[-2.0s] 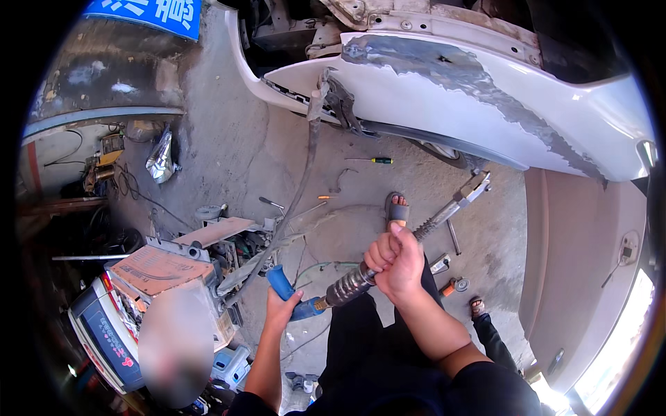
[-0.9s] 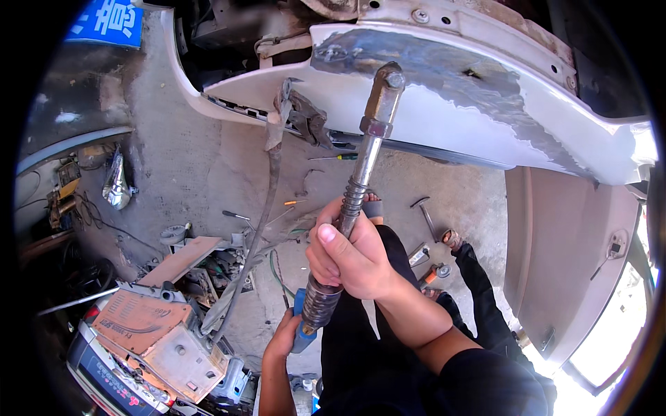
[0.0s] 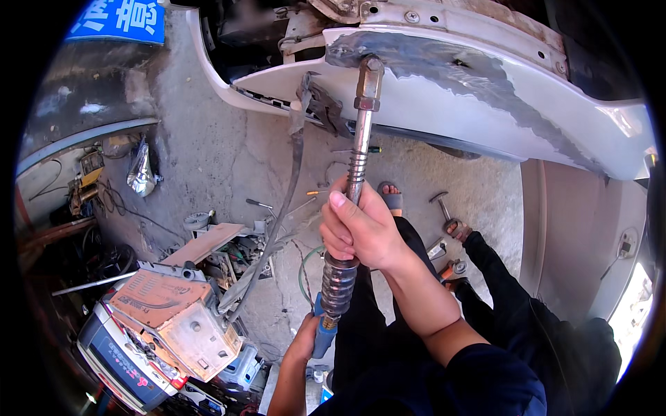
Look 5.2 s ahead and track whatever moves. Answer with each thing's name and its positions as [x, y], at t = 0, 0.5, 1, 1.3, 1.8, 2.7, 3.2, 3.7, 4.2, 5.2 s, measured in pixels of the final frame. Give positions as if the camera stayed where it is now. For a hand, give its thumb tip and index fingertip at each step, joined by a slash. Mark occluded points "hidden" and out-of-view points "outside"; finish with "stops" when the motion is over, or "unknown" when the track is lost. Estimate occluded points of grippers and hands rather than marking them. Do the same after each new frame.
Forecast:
slide hammer dent puller with blue handle: [349, 213] [351, 216] [348, 219] [346, 216] [347, 219] [407, 247] [375, 241] [352, 211] [356, 218] [356, 219]
left hand: [314, 311]/[325, 318] [316, 317]/[325, 323] [318, 325]/[328, 336] [318, 324]/[328, 334] [319, 327]/[325, 331] [314, 316]/[320, 316] [315, 313]/[315, 313] [313, 310]/[321, 315] [316, 327]/[327, 335] [319, 326]/[320, 324]
right hand: [336, 196]/[336, 202] [335, 196]/[334, 202] [320, 236]/[317, 239] [329, 193]/[331, 220] [352, 193]/[338, 231] [454, 186]/[427, 228] [393, 208]/[370, 248] [363, 169]/[350, 215] [373, 178]/[356, 224] [385, 181]/[371, 235]

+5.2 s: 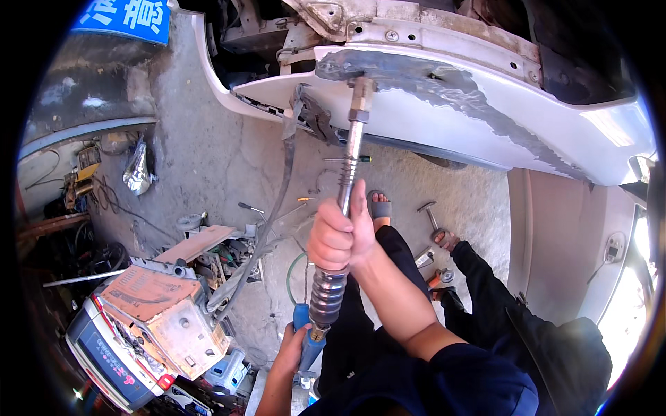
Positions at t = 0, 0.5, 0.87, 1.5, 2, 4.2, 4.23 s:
left hand: [305, 325]/[306, 324] [305, 323]/[312, 327] [306, 322]/[314, 328] [304, 321]/[316, 332] [307, 322]/[311, 322] [295, 316]/[302, 316] [292, 316]/[300, 317]
right hand: [364, 182]/[351, 231] [339, 198]/[336, 229] [340, 195]/[338, 230] [309, 250]/[316, 258] [367, 180]/[353, 227] [359, 188]/[345, 227] [352, 192]/[338, 229]

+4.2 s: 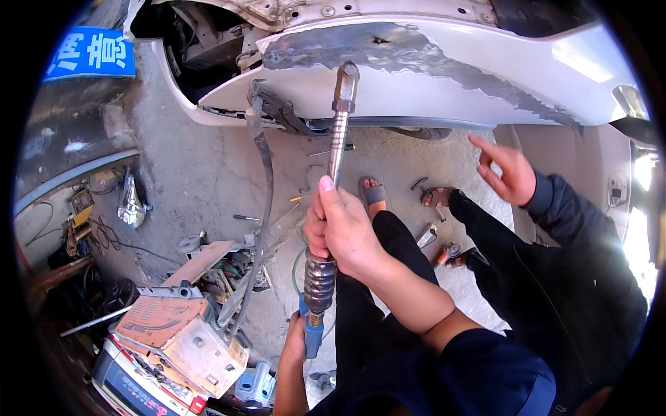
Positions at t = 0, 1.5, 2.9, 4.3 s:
slide hammer dent puller with blue handle: [328, 208] [328, 270] [340, 199] [340, 203]
left hand: [301, 317]/[310, 316] [299, 333]/[300, 332] [310, 300]/[315, 301] [314, 308]/[306, 304]
right hand: [328, 176]/[322, 217] [312, 265]/[314, 283] [340, 167]/[331, 198] [355, 164]/[333, 204]

